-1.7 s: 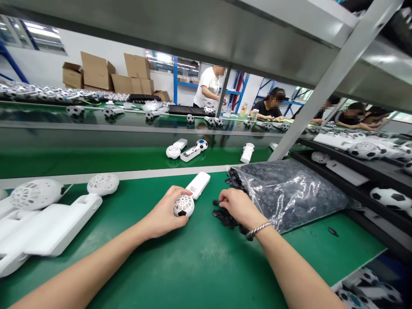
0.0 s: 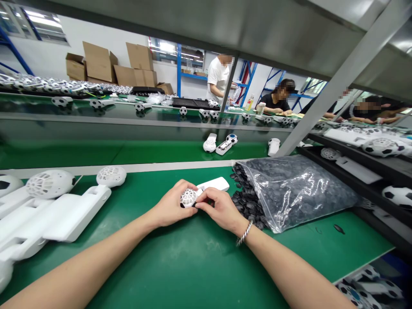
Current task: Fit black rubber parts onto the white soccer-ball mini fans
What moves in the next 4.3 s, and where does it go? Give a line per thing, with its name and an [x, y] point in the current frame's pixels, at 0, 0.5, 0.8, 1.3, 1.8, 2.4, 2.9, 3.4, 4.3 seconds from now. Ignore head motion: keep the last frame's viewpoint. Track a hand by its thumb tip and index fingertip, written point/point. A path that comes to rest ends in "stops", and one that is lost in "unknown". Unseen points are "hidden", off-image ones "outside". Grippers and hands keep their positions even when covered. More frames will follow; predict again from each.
white soccer-ball mini fan: [192, 196] [195, 189] [173, 139] [178, 134] stops
white soccer-ball mini fan: [210, 143] [210, 143] [210, 143] [226, 135] [209, 173] [180, 211] [173, 205] [186, 203] [189, 203]
small black rubber part: hidden hidden hidden hidden hidden hidden hidden [212, 188] [204, 197]
left hand: [195, 208]/[198, 191] [192, 199]/[197, 186] [182, 156]/[174, 142] [182, 159]/[175, 149] [200, 180]/[204, 163] [182, 212]/[187, 188] [191, 215]/[187, 188] [187, 213]/[195, 184] [194, 211]/[196, 184]
right hand: [198, 204]/[197, 204] [197, 201]/[198, 199] [215, 164]/[218, 155] [222, 144]/[225, 141] [208, 186]/[206, 168] [235, 190]/[231, 190] [226, 187]/[222, 188] [217, 189]/[211, 188] [207, 200]/[201, 196]

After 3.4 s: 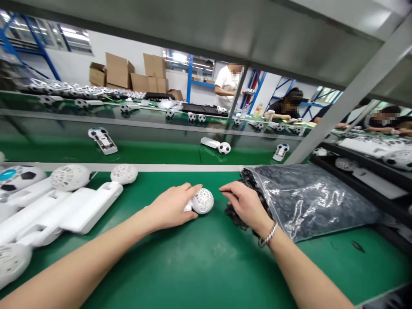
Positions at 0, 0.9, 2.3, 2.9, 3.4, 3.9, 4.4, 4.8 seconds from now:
white soccer-ball mini fan: [198, 202] [201, 202] [213, 203] [210, 204] [202, 198] stops
small black rubber part: [221, 191] [212, 199] [205, 212] hidden hidden hidden hidden hidden
left hand: [195, 214]/[203, 186] [202, 212]/[204, 186] [206, 213]/[204, 194] [208, 216]/[210, 192] [205, 219]/[206, 187] [205, 215]/[207, 192] [206, 212]/[207, 193] [208, 217]/[208, 190]
right hand: [226, 192]/[220, 191] [216, 202]/[210, 198] [216, 201]/[220, 195] [235, 193]/[231, 192] [211, 208]/[206, 211] [205, 212]/[205, 192] [204, 211]/[203, 193] [234, 200]/[239, 198]

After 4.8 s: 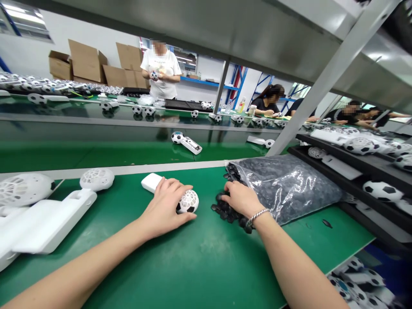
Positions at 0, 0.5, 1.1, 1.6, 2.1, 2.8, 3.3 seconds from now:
small black rubber part: hidden [210, 195] [193, 210] [189, 210] [187, 207] hidden hidden
small black rubber part: hidden hidden hidden hidden hidden [201, 196] [190, 206]
left hand: [194, 216]/[193, 189] [189, 210]/[195, 190] [185, 215]/[197, 197] [190, 213]/[197, 195] [188, 212]/[191, 190] [183, 211]/[193, 193] [190, 211]/[194, 194]
right hand: [220, 196]/[225, 193] [209, 194]/[208, 195] [196, 210]/[195, 210] [188, 210]/[197, 199] [218, 198]/[218, 197] [206, 197]/[200, 198] [194, 205]/[191, 205]

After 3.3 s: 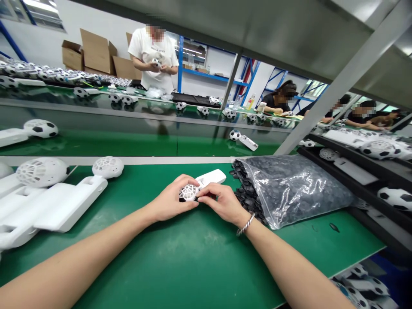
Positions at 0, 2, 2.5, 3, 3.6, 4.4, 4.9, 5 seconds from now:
white soccer-ball mini fan: [192, 190] [278, 137] [278, 137] [278, 137] [278, 137] [278, 137] hidden hidden
white soccer-ball mini fan: [107, 167] hidden hidden [191, 189] [184, 190] [187, 192] [190, 196] [189, 191]
small black rubber part: hidden hidden hidden [211, 182] [193, 198] [195, 197] [195, 200] [190, 199]
right hand: [200, 198]/[197, 198] [214, 193]/[216, 190] [218, 193]/[215, 187] [213, 183]/[212, 184] [196, 200]/[197, 199] [198, 199]/[198, 182] [212, 186]/[212, 184] [215, 190]/[217, 188]

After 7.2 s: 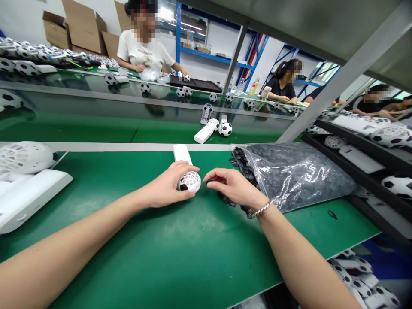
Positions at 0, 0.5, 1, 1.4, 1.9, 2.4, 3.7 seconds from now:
small black rubber part: [206, 182] [195, 189] [192, 188] [192, 187] [194, 188] hidden hidden
small black rubber part: hidden hidden hidden hidden hidden [215, 182] [194, 187]
right hand: [209, 185]/[205, 183] [198, 187]/[197, 189] [194, 187]/[198, 185] [194, 186]/[198, 176] [212, 189]/[217, 180] [217, 185]/[216, 186] [196, 187]/[200, 187]

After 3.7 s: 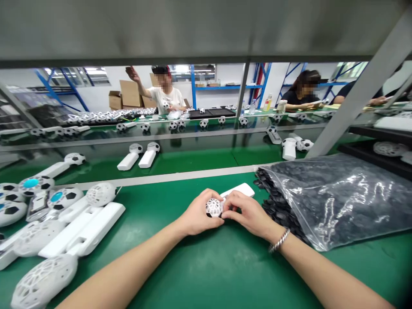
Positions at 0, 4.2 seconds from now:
white soccer-ball mini fan: [218, 205] [258, 153]
right hand: [223, 214]/[227, 214] [370, 178]/[315, 182]

